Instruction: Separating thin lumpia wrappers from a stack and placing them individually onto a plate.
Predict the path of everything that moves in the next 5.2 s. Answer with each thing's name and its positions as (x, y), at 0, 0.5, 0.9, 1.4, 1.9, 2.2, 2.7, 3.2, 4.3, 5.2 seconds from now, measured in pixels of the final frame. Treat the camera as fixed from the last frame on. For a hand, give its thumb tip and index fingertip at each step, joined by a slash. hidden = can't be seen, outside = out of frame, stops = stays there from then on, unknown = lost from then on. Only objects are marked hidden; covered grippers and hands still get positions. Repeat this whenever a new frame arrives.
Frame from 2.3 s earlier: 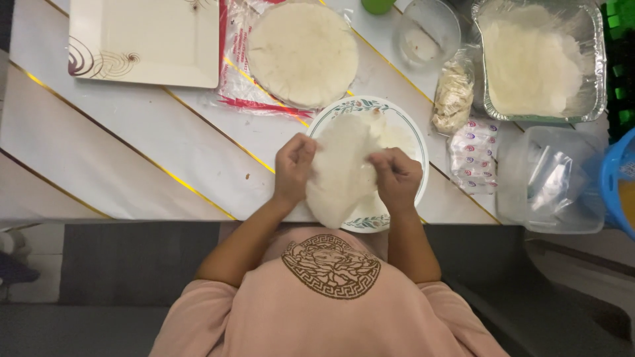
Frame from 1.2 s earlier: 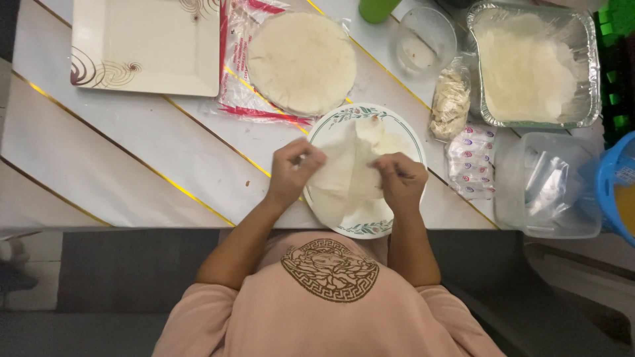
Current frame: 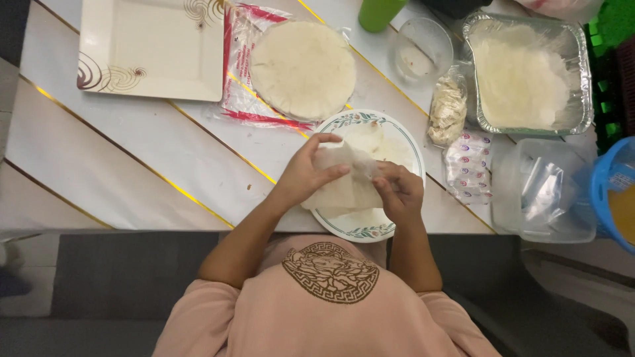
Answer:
thin lumpia wrapper: (361, 183) (379, 171) (386, 166) (380, 182) (366, 192) (362, 182) (355, 187) (364, 184) (354, 192) (351, 190)
thin lumpia wrapper: (337, 180) (344, 174) (335, 168) (347, 183) (351, 198) (343, 188) (336, 199) (339, 186) (340, 199) (337, 195)
left hand: (348, 167)/(340, 138) (334, 159)/(333, 167) (309, 144)/(312, 155) (355, 157)/(353, 157) (348, 162)/(344, 167) (349, 171)/(345, 173) (347, 173)/(346, 179) (355, 185)/(344, 169) (352, 173)/(349, 166) (346, 165)/(343, 163)
right hand: (374, 173)/(375, 178) (406, 154)/(396, 162) (430, 150)/(415, 165) (409, 165)/(401, 163) (409, 152)/(401, 161) (368, 176)/(366, 163) (359, 163)/(361, 165) (372, 169)/(371, 174) (363, 168)/(359, 168) (350, 169)/(354, 167)

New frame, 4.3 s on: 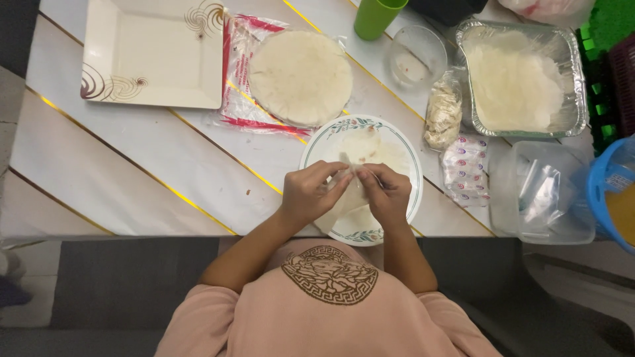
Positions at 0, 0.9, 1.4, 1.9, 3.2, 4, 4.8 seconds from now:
thin lumpia wrapper: (351, 193) (348, 192) (355, 178) (358, 176) (354, 189) (361, 175) (379, 178)
thin lumpia wrapper: (337, 200) (334, 197) (339, 178) (340, 181) (339, 195) (339, 181) (300, 184)
left hand: (348, 175)/(345, 168) (342, 167)/(340, 165) (326, 162)/(324, 154) (345, 168)/(340, 170) (344, 168)/(343, 173) (344, 166)/(338, 171) (297, 152)/(295, 154)
right hand: (359, 170)/(355, 171) (347, 172)/(351, 169) (378, 167)/(376, 168) (349, 172)/(357, 167) (343, 173)/(352, 164) (351, 168)/(360, 158) (389, 152)/(392, 154)

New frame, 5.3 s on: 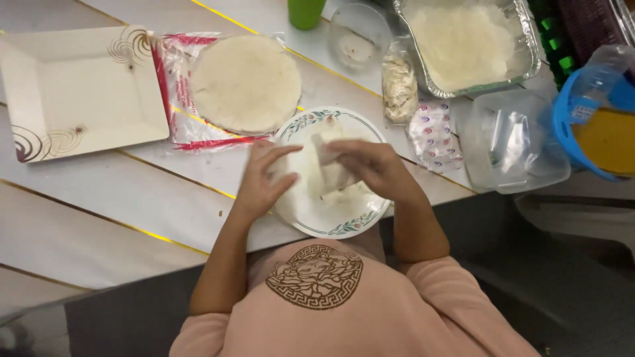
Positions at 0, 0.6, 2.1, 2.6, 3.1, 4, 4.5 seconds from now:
thin lumpia wrapper: (335, 167) (337, 171) (461, 36) (458, 50) stops
thin lumpia wrapper: (290, 193) (267, 195) (288, 192) (326, 166) (339, 152) (451, 57) (451, 57)
left hand: (299, 178)/(300, 149) (321, 198)/(314, 198) (288, 177)/(293, 166) (305, 174)/(309, 157) (279, 151)/(267, 117) (201, 138)/(177, 118) (249, 152)/(242, 140)
right hand: (341, 161)/(328, 151) (335, 199)/(325, 136) (455, 53)/(480, 20) (334, 184)/(325, 135) (362, 142)/(336, 129) (336, 98)/(332, 84) (256, 134)/(238, 100)

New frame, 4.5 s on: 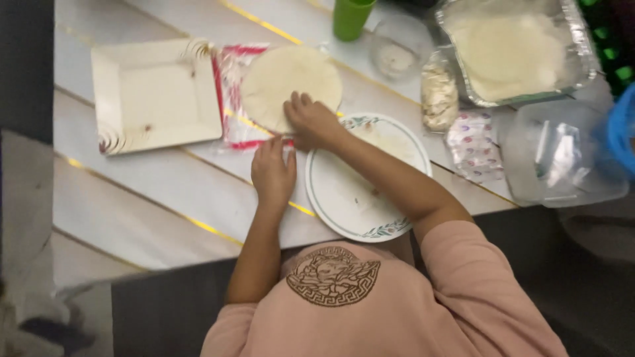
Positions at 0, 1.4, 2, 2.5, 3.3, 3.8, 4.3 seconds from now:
stack of round lumpia wrappers: (292, 88) (324, 150) (323, 143) (322, 144) (322, 144) (321, 146) (318, 149)
left hand: (292, 153)/(287, 142) (273, 160)/(305, 151) (267, 157)/(311, 150) (268, 159)/(312, 151) (319, 190)/(320, 166) (317, 182)/(316, 169) (315, 168)/(312, 160)
right hand: (298, 137)/(285, 105) (361, 195)/(350, 163) (320, 196)/(316, 178) (315, 195)/(317, 183) (322, 183)/(327, 184) (336, 171)/(335, 171) (325, 175)/(318, 168)

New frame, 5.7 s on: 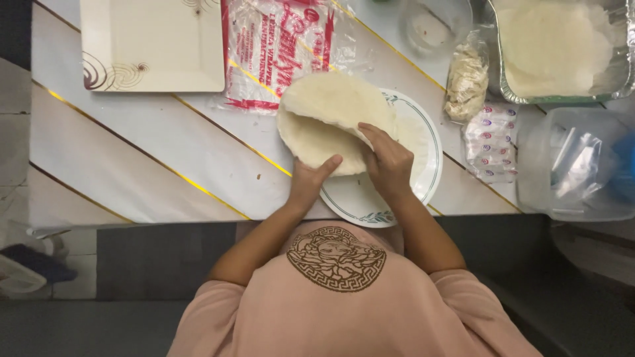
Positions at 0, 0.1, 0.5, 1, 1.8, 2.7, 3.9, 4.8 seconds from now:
stack of round lumpia wrappers: (329, 129) (325, 131) (309, 130) (319, 139) (314, 145) (323, 150) (281, 54) (281, 54)
thinner stack of lumpia wrappers: hidden hidden hidden hidden hidden (362, 107) (406, 116) (348, 124)
left hand: (342, 154)/(330, 137) (336, 164)/(322, 146) (322, 149)/(320, 141) (327, 163)/(322, 154) (339, 178)/(319, 153) (330, 184)/(335, 176) (287, 122)/(312, 114) (314, 144)/(330, 132)
right hand: (360, 138)/(357, 131) (356, 138)/(356, 132) (330, 165)/(325, 144) (372, 130)/(372, 139) (343, 151)/(345, 141) (386, 110)/(391, 112) (459, 112)/(452, 98) (322, 173)/(324, 158)

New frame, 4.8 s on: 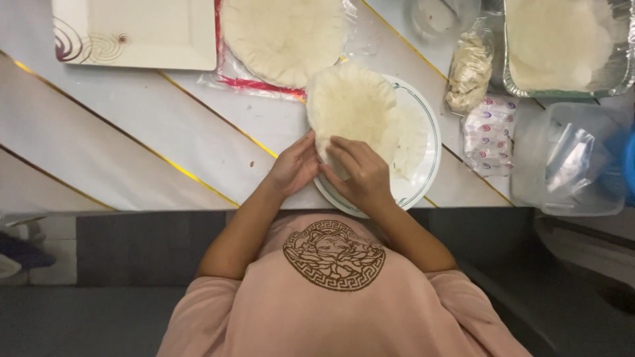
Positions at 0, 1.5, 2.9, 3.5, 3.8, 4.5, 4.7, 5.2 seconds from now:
thinner stack of lumpia wrappers: (351, 114) (353, 116) (350, 120) (351, 125) (352, 126) (350, 129) (355, 152) (357, 154)
left hand: (314, 133)/(331, 121) (327, 162)/(335, 133) (332, 150)/(335, 127) (331, 144)/(335, 151) (327, 147)/(333, 157) (333, 138)/(319, 147) (327, 118)/(321, 129) (326, 123)/(317, 143)
right hand: (323, 165)/(326, 149) (335, 166)/(338, 163) (353, 150)/(355, 153) (370, 128)/(371, 133) (393, 115)/(391, 120) (390, 129)/(389, 130) (380, 153)/(384, 151) (384, 132)/(387, 148)

